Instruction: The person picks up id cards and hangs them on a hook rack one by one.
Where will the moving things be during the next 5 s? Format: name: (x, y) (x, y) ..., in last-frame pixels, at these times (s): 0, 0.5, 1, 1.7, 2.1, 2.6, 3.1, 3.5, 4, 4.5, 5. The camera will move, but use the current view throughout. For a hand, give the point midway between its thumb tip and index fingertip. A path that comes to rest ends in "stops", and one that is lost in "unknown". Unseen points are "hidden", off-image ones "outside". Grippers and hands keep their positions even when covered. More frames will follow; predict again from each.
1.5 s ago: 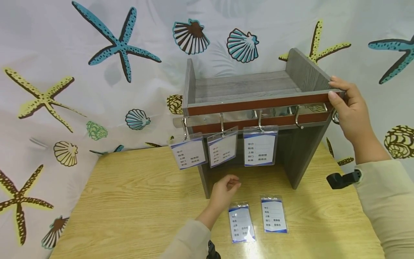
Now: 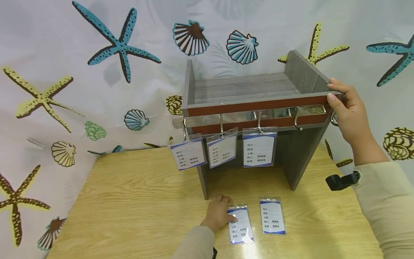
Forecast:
blue and white ID card in clear sleeve: (240, 224) (241, 225) (240, 220) (250, 208) (262, 205) (274, 188) (289, 170) (300, 144) (300, 148) (306, 150) (305, 147)
left hand: (221, 201) (221, 203) (221, 197) (234, 183) (243, 178) (254, 163) (268, 145) (278, 123) (279, 125) (283, 125) (283, 122)

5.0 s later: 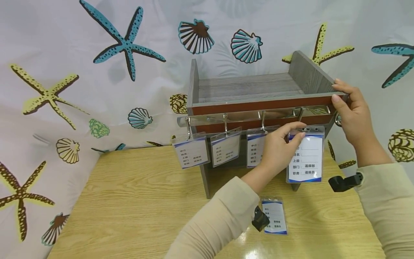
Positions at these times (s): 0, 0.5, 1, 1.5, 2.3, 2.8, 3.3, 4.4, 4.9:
blue and white ID card in clear sleeve: (305, 155) (303, 150) (299, 151) (298, 148) (294, 140) stops
left hand: (284, 129) (284, 126) (281, 128) (278, 127) (265, 137) (242, 144) (216, 133) (188, 105) (188, 104)
right hand: (309, 95) (309, 93) (309, 95) (309, 95) (318, 93) (324, 134) (288, 170) (262, 190) (258, 193)

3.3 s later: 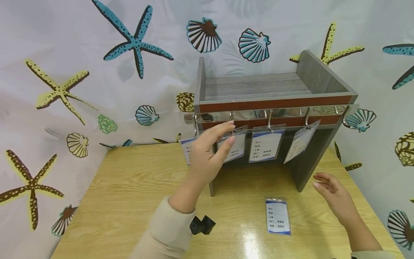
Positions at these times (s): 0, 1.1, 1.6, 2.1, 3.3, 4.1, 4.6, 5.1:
blue and white ID card in clear sleeve: (278, 217) (278, 217) (278, 215) (277, 216) (281, 203) (302, 191) (317, 177) (335, 162)
left hand: (221, 132) (194, 104) stops
right hand: (294, 173) (266, 192) (262, 195) (262, 198) (269, 181) (288, 171) (304, 155) (325, 139)

